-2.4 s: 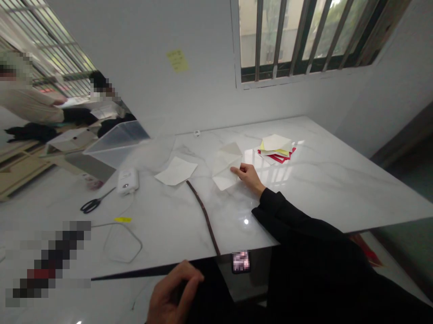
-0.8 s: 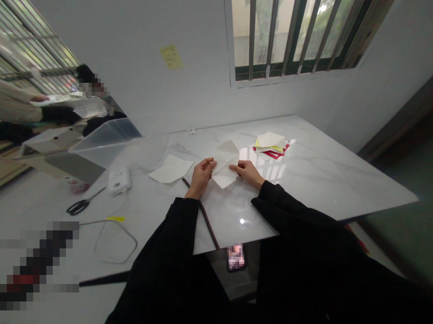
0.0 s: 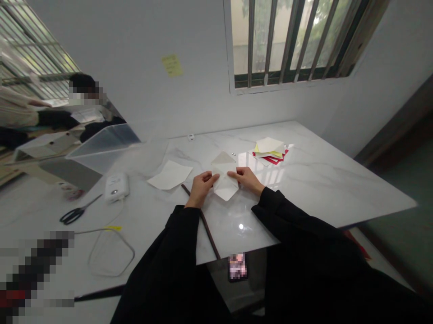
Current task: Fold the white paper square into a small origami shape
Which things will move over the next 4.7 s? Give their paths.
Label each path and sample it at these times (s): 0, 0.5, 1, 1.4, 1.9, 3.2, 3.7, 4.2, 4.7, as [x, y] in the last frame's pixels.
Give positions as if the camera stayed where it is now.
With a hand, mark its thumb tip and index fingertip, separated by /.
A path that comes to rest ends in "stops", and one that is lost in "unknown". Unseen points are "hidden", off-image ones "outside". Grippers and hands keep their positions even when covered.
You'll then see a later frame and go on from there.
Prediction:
right hand: [227, 172]/[229, 177] [225, 176]/[226, 176] [227, 175]/[227, 175] [228, 174]/[228, 178] [227, 174]/[228, 178] [230, 167]/[235, 178] stops

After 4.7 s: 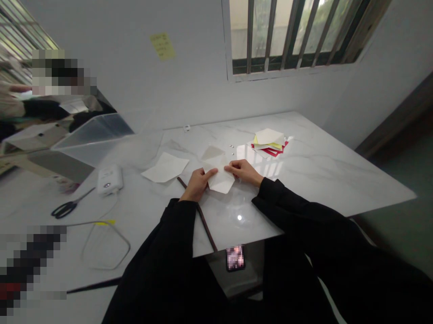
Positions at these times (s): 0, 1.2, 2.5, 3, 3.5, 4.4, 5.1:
white paper square: [219, 170] [218, 178] [221, 160] [217, 169] [217, 171] stops
left hand: [219, 169]/[218, 171] [217, 169]/[211, 160] [217, 167]/[216, 159] [220, 170]/[217, 165] [220, 171]/[218, 170] [218, 166]/[218, 167] [211, 161]/[210, 169]
right hand: [223, 167]/[232, 174] [222, 167]/[228, 173] [228, 160]/[232, 161] [223, 167]/[228, 171] [222, 169]/[231, 173] [222, 170]/[226, 176] [222, 170]/[223, 173]

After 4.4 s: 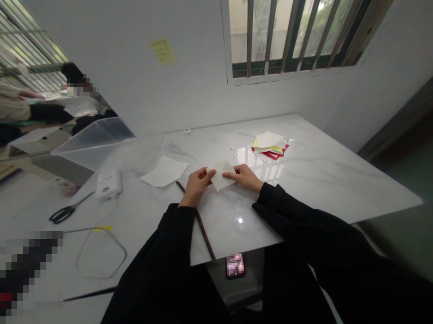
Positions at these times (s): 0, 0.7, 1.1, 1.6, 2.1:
left hand: [218, 171]/[218, 171] [210, 165]/[210, 173] [209, 166]/[207, 174] [222, 176]/[214, 179] [222, 175]/[219, 176]

